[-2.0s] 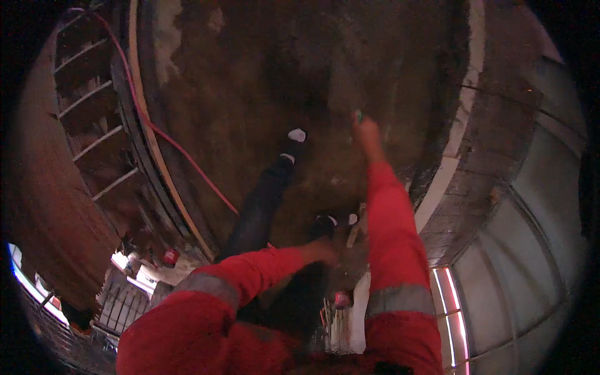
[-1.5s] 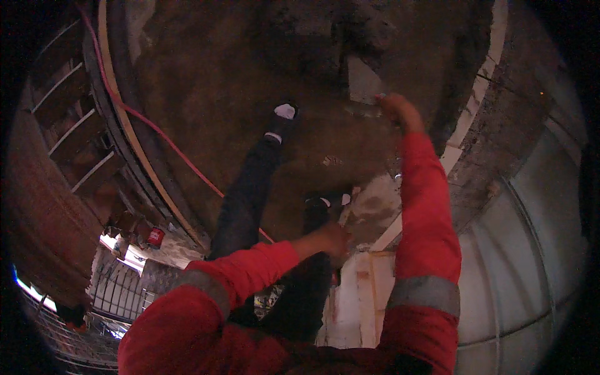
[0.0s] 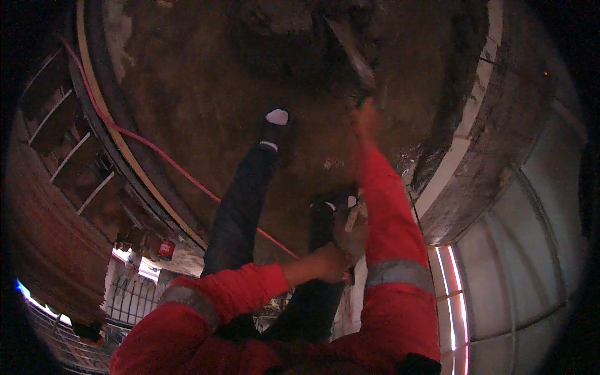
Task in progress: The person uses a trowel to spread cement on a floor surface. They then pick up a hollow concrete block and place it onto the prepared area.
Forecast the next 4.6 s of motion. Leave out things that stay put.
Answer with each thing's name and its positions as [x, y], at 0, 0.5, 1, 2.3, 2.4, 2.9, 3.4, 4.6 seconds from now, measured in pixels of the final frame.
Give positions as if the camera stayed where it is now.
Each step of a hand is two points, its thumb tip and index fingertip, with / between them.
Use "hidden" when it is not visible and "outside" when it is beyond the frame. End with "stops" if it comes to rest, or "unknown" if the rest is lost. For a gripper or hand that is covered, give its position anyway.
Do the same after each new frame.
green-handled trowel: [359, 68] [372, 85] [352, 64] [375, 56] [377, 64] [393, 66] [359, 91] [377, 223]
left hand: [343, 276]/[340, 268] [341, 279]/[340, 270] [332, 279]/[336, 270] [347, 275]/[347, 264] [344, 275]/[345, 264] [343, 279]/[342, 272] [340, 277]/[342, 268] [283, 246]/[274, 238]
right hand: [357, 99]/[366, 99] [360, 103]/[369, 100] [346, 70]/[344, 76] [383, 73]/[381, 87] [377, 83]/[381, 97] [380, 87]/[389, 90] [353, 109]/[359, 115] [367, 241]/[365, 240]

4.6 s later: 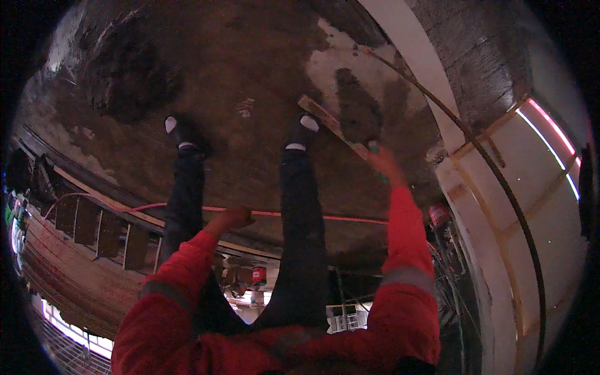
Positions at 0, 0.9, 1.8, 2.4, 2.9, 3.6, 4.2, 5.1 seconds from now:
green-handled trowel: [363, 120] [397, 62] [217, 74] [158, 85] [256, 23] [308, 4] [237, 36] [178, 70]
left hand: [253, 220]/[246, 216] [262, 221]/[258, 219] [273, 222]/[275, 214] [232, 219]/[242, 201] [263, 216]/[265, 209] [269, 213]/[272, 207] [259, 218]/[261, 211] [203, 221]/[215, 211]
right hand: [367, 151]/[370, 152] [401, 80]/[410, 73] [228, 92]/[237, 94] [161, 102]/[164, 104] [273, 45]/[264, 42] [310, 18]/[325, 22] [244, 58]/[256, 48] [182, 78]/[192, 78]

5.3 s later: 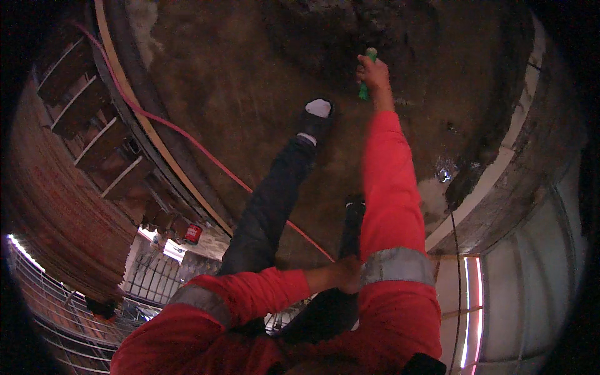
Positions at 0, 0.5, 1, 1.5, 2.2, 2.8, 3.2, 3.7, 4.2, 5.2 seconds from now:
green-handled trowel: [371, 47] [376, 57] [394, 108] [377, 47] [414, 195] [431, 239] [446, 235] [414, 234] [436, 56] [346, 69]
left hand: [365, 285]/[370, 278] [365, 286]/[371, 279] [373, 284]/[382, 278] [367, 286]/[373, 277] [318, 253]/[313, 246] [302, 240]/[297, 233] [314, 244]/[307, 237] [321, 259]/[317, 252] [344, 269]/[343, 261] [349, 289]/[357, 282]
right hand: [362, 57]/[361, 59] [361, 68]/[366, 74] [386, 121]/[388, 127] [368, 53]/[373, 62] [407, 211]/[410, 206] [421, 249]/[423, 247] [433, 239]/[437, 239] [398, 248]/[405, 243] [419, 73]/[421, 76] [330, 78]/[330, 81]

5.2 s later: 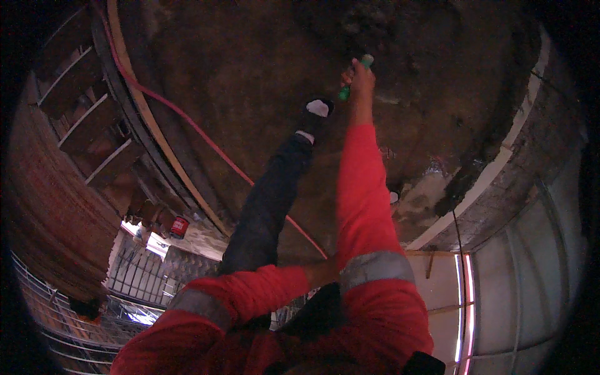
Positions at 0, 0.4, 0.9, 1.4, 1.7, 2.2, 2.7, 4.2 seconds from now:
green-handled trowel: [369, 53] [380, 46] [396, 81] [393, 41] [411, 77] [407, 220] [432, 240] [443, 23]
left hand: [368, 277]/[374, 271] [372, 277]/[377, 271] [379, 281]/[383, 276] [352, 276]/[352, 270] [343, 275]/[340, 270] [321, 250]/[318, 244] [313, 240]/[307, 233] [372, 275]/[371, 267]
right hand: [353, 60]/[352, 63] [364, 50]/[376, 55] [381, 97]/[379, 104] [380, 46]/[380, 49] [396, 87]/[396, 85] [404, 231]/[406, 224] [423, 251]/[424, 252] [438, 37]/[444, 38]

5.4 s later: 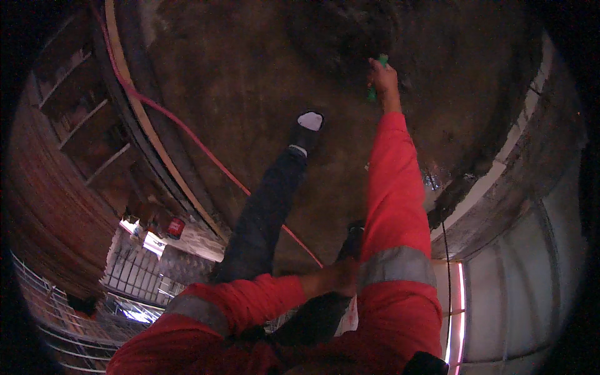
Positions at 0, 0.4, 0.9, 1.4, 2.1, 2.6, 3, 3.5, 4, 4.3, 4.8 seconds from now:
green-handled trowel: [382, 53] [378, 65] [402, 170] [392, 251] [396, 271] [411, 195] [357, 97] [340, 35] [390, 54] [396, 33] [399, 119]
left hand: [362, 283]/[368, 279] [365, 284]/[366, 275] [328, 268]/[325, 262] [310, 251]/[305, 244] [308, 251]/[304, 247] [330, 262]/[331, 256] [342, 289]/[343, 284] [351, 301]/[353, 295] [359, 301]/[360, 295] [360, 295]/[361, 289] [358, 294]/[358, 287]
right hand: [374, 64]/[375, 68] [364, 75]/[366, 79] [390, 191]/[389, 187] [390, 266]/[389, 262] [383, 276]/[385, 277] [399, 217]/[404, 214] [337, 102]/[333, 105] [320, 35]/[318, 39] [369, 60]/[381, 64] [385, 40]/[381, 48] [386, 132]/[378, 134]

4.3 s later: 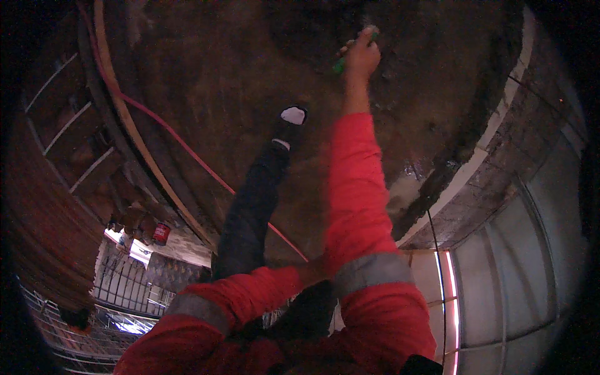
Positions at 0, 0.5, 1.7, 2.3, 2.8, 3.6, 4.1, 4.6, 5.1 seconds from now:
green-handled trowel: [374, 28] [377, 109] [399, 187] [369, 245] [378, 251] [386, 250] [385, 228] [381, 138] [422, 29]
left hand: [351, 279]/[352, 273] [349, 277]/[349, 271] [297, 242]/[292, 235] [333, 235]/[327, 225] [316, 257]/[310, 249] [314, 261]/[306, 254] [306, 242]/[302, 235] [305, 242]/[305, 238] [346, 278]/[348, 271]
right hand: [364, 35]/[359, 43] [365, 121]/[358, 124] [383, 205]/[379, 203] [358, 246]/[356, 244] [380, 248]/[379, 245] [387, 249]/[387, 248] [384, 225]/[381, 221] [371, 156]/[373, 154] [411, 43]/[416, 44]

